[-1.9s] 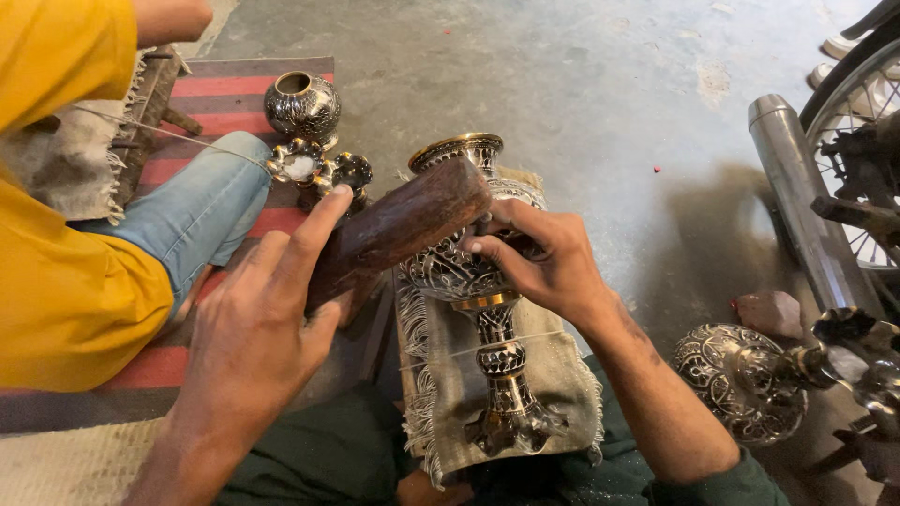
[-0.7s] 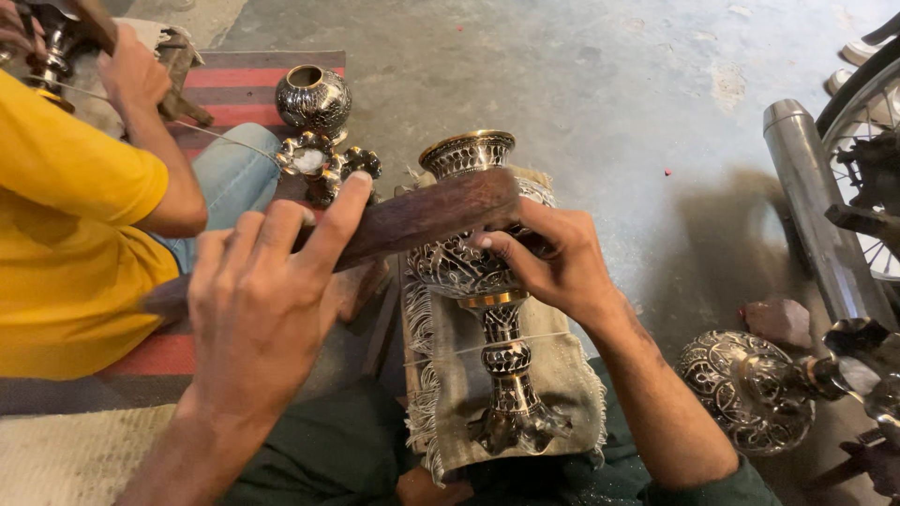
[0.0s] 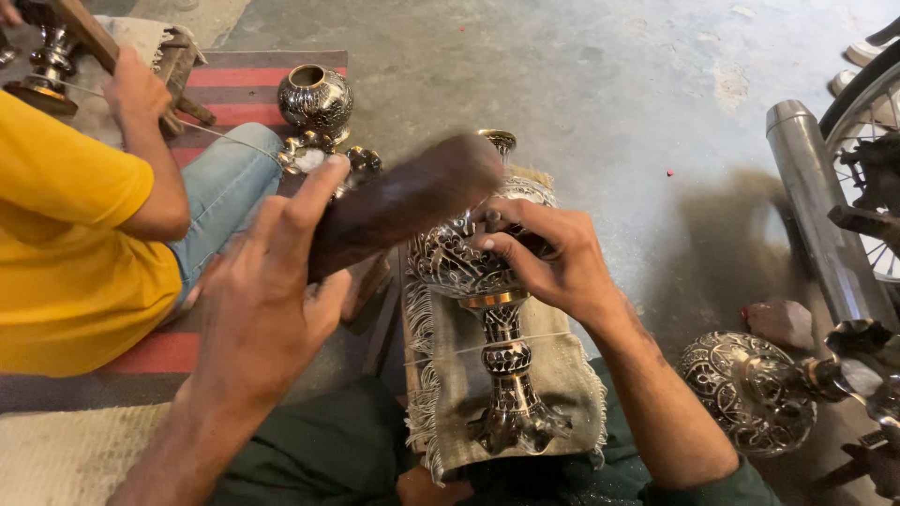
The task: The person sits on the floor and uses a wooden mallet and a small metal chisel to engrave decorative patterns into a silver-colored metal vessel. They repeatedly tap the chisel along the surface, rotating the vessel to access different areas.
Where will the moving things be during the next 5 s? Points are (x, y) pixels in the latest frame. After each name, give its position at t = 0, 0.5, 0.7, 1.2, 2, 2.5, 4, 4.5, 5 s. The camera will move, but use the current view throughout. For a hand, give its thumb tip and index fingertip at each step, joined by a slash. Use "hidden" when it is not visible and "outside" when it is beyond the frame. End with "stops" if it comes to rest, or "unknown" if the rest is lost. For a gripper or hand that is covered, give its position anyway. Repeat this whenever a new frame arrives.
dark wooden mallet: (368, 222) (361, 238) (353, 238) (389, 264) (388, 267) (393, 264) (375, 260) (373, 260) (397, 248)
small metal chisel: (489, 222) (491, 233) (509, 224) (516, 246) (533, 236) hidden hidden hidden hidden
left hand: (339, 266)/(355, 172) (340, 278)/(337, 179) (317, 290)/(323, 196) (351, 327)/(359, 223) (343, 294)/(376, 212) (370, 292)/(377, 207) (361, 266)/(394, 196) (360, 264)/(394, 201) (360, 252)/(394, 189)
right hand: (492, 236)/(483, 209) (488, 244)/(481, 226) (500, 238)/(497, 214) (508, 254)/(505, 238) (515, 251)/(515, 221) (507, 252)/(508, 223) (514, 244)/(509, 238) (512, 248)/(510, 240) (512, 246)/(509, 245)

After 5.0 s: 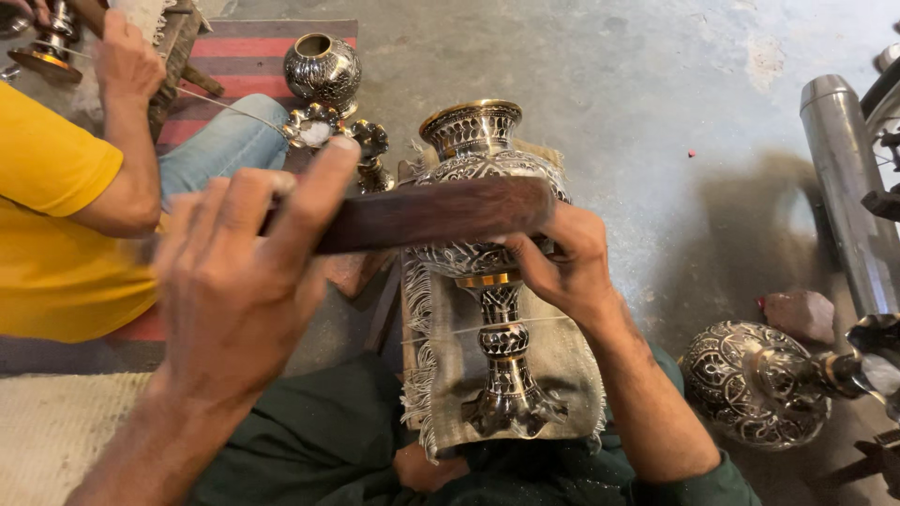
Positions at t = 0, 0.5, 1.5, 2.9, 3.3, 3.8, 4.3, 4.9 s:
dark wooden mallet: (359, 222) (350, 311) (405, 424) stops
engraved silver vase with gold rim: (487, 259) (487, 259) (507, 241) (505, 239) (496, 236) (492, 234) (494, 244) (480, 244)
left hand: (325, 225)/(355, 156) (335, 368)/(317, 297) (585, 420)/(579, 396) (520, 408)/(509, 411) (516, 401)/(505, 403) (517, 396)/(502, 402) (519, 406)/(503, 417) (508, 417)/(491, 421)
right hand: (502, 225)/(499, 224) (573, 186)/(575, 189) (535, 288)/(526, 302) (540, 288)/(524, 302) (537, 290)/(521, 303) (534, 279)/(517, 288) (533, 289)/(513, 293) (530, 287)/(509, 286)

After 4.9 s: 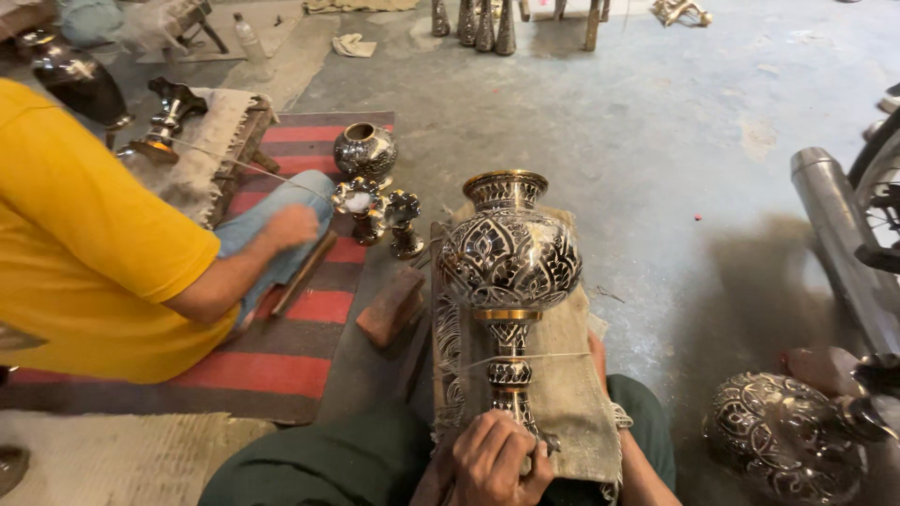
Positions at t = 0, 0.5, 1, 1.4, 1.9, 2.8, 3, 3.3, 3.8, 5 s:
dark wooden mallet: (433, 478) (433, 478) (446, 451) (394, 441) (384, 382) (380, 293) (376, 301) (394, 291) (388, 283) (379, 264)
small metal chisel: hidden (599, 333) (592, 249) (488, 241) (480, 258) (481, 262) (484, 249) (479, 253) (485, 254) (478, 249)
left hand: (540, 444)/(525, 448) (531, 440)/(517, 442) (440, 445)/(432, 433) (414, 464)/(400, 437) (400, 417)/(367, 366) (366, 331)/(357, 263) (359, 331)/(363, 261) (382, 338)/(364, 262) (374, 324)/(364, 247) (377, 311)/(356, 239)
right hand: (554, 335)/(534, 335) (594, 331)/(600, 324) (592, 249)/(584, 242) (491, 263)/(494, 259) (483, 274)/(472, 254) (487, 276)/(473, 256) (484, 270)/(474, 254) (483, 272)/(474, 243) (486, 272)/(478, 253) (483, 264)/(477, 255)

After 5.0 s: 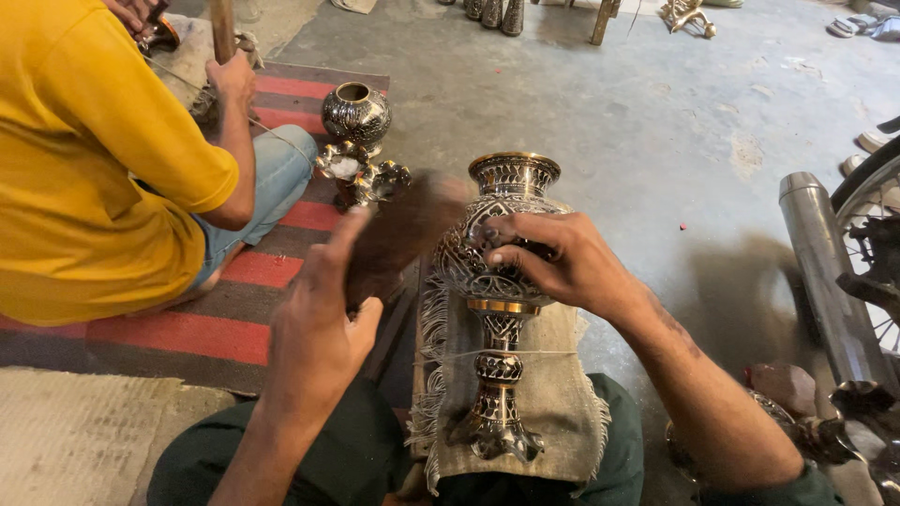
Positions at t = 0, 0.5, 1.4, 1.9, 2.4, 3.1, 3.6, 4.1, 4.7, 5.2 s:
dark wooden mallet: (387, 246) (373, 262) (378, 218) (363, 228) (387, 191) (397, 200) (397, 205) (388, 209) (383, 214) (408, 194)
small metal chisel: (491, 240) (496, 240) (500, 224) (505, 213) (497, 216) (500, 218) (501, 223) (506, 218) (504, 216) (523, 212)
left hand: (373, 296)/(364, 214) (363, 289)/(368, 213) (365, 273)/(357, 176) (336, 258)/(368, 177) (364, 244)/(363, 140) (368, 236)/(388, 152) (377, 237)/(391, 146) (370, 242)/(393, 157) (358, 249)/(386, 166) (367, 249)/(393, 154)
right hand: (494, 258)/(489, 247) (495, 260)/(481, 235) (503, 241)/(493, 213) (500, 232)/(492, 211) (496, 234)/(491, 205) (498, 234)/(490, 212) (500, 232)/(489, 212) (500, 235)/(490, 223) (499, 237)/(491, 221) (517, 227)/(513, 201)

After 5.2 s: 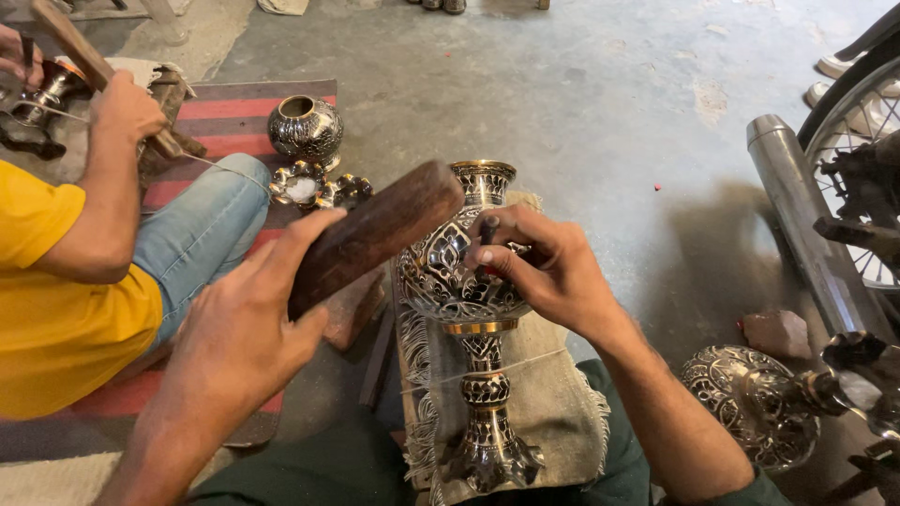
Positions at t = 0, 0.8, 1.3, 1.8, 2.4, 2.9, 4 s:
dark wooden mallet: (354, 246) (355, 230) (358, 221) (345, 225) (336, 227) (372, 188) (351, 442)
small metal chisel: (485, 238) (486, 236) (483, 240) (483, 239) (483, 239) (485, 236) (514, 241)
left hand: (322, 313)/(328, 208) (317, 300)/(332, 181) (324, 269)/(348, 158) (314, 250)/(350, 169) (321, 248)/(351, 173) (331, 258)/(356, 166) (357, 476)/(335, 426)
right hand: (482, 255)/(473, 227) (482, 250)/(475, 219) (478, 258)/(478, 235) (479, 254)/(473, 224) (478, 254)/(476, 234) (482, 252)/(473, 222) (487, 285)/(524, 251)

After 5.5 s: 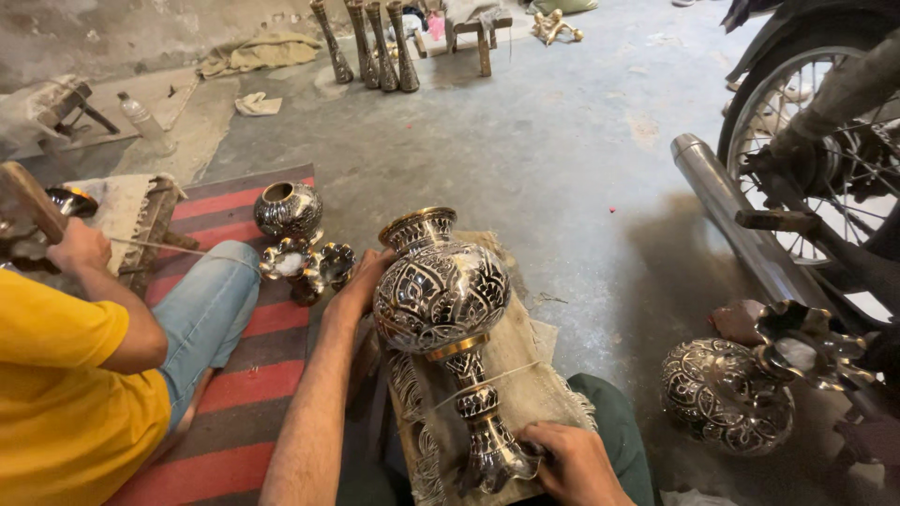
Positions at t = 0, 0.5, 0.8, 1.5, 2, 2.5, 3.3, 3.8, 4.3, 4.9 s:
dark wooden mallet: hidden hidden hidden hidden hidden hidden (312, 326) (299, 290) (303, 270) (293, 254)
small metal chisel: hidden hidden hidden (595, 410) (614, 330) (444, 264) (408, 266) stops
left hand: (400, 262)/(402, 254) (380, 273)/(397, 265) (352, 271)/(361, 252) (377, 253)/(391, 258) (365, 460)/(358, 448) (362, 471)/(347, 445) (307, 380)/(291, 300) (288, 325)/(300, 234) (289, 327)/(283, 236) (292, 312)/(273, 227)
right hand: (543, 463)/(523, 436) (559, 436)/(549, 410) (567, 429)/(562, 407) (592, 418)/(582, 394) (621, 333)/(610, 320) (445, 280)/(437, 263) (406, 287)/(402, 274) (406, 289)/(408, 276) (409, 278)/(402, 264) (407, 285)/(400, 263)

